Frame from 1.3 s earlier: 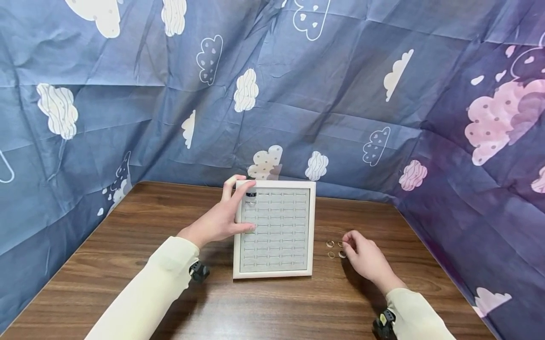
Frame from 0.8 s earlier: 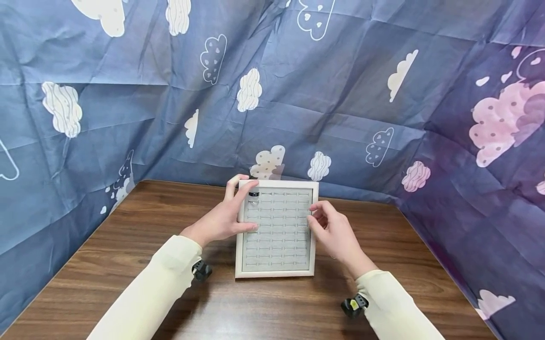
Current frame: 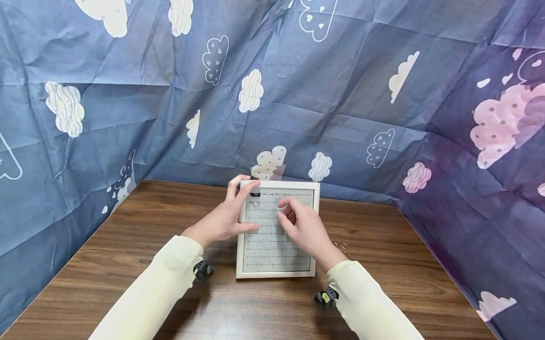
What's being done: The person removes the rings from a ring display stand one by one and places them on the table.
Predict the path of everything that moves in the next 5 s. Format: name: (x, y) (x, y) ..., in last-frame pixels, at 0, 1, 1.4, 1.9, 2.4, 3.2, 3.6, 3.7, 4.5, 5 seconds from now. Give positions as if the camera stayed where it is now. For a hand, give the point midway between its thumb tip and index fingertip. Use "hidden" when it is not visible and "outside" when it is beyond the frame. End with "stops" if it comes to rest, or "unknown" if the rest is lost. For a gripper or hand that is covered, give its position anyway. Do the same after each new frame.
thin silver ring: (255, 204) (255, 204) (255, 203) (257, 203) (264, 204) (296, 207) (311, 209) (315, 210) (337, 228) (336, 246)
right hand: (287, 211) (263, 203) (263, 203) (266, 202) (274, 205) (305, 209) (322, 211) (325, 212) (346, 232) (347, 249)

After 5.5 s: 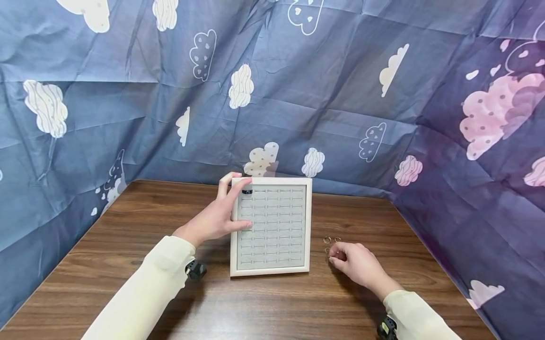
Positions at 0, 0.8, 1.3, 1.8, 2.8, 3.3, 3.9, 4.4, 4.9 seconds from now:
right hand: (339, 259) (339, 267) (339, 265) (338, 238) (306, 208) (288, 201) (270, 195) (259, 194) (256, 193)

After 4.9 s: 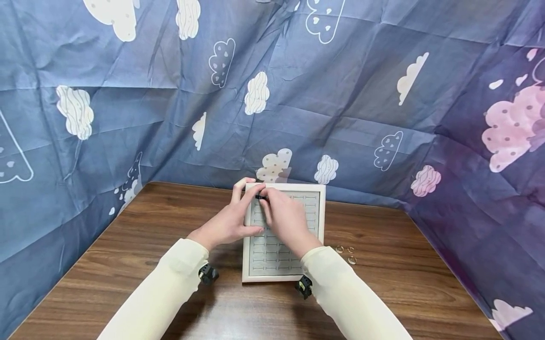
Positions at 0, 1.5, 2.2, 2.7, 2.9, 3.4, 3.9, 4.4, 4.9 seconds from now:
wide black ring: (261, 197) (284, 195) (318, 202) (342, 212) (349, 216) (361, 225) (364, 242) (361, 257) (357, 267)
right hand: (270, 198) (295, 196) (329, 203) (353, 214) (361, 219) (373, 229) (375, 245) (372, 259) (368, 271)

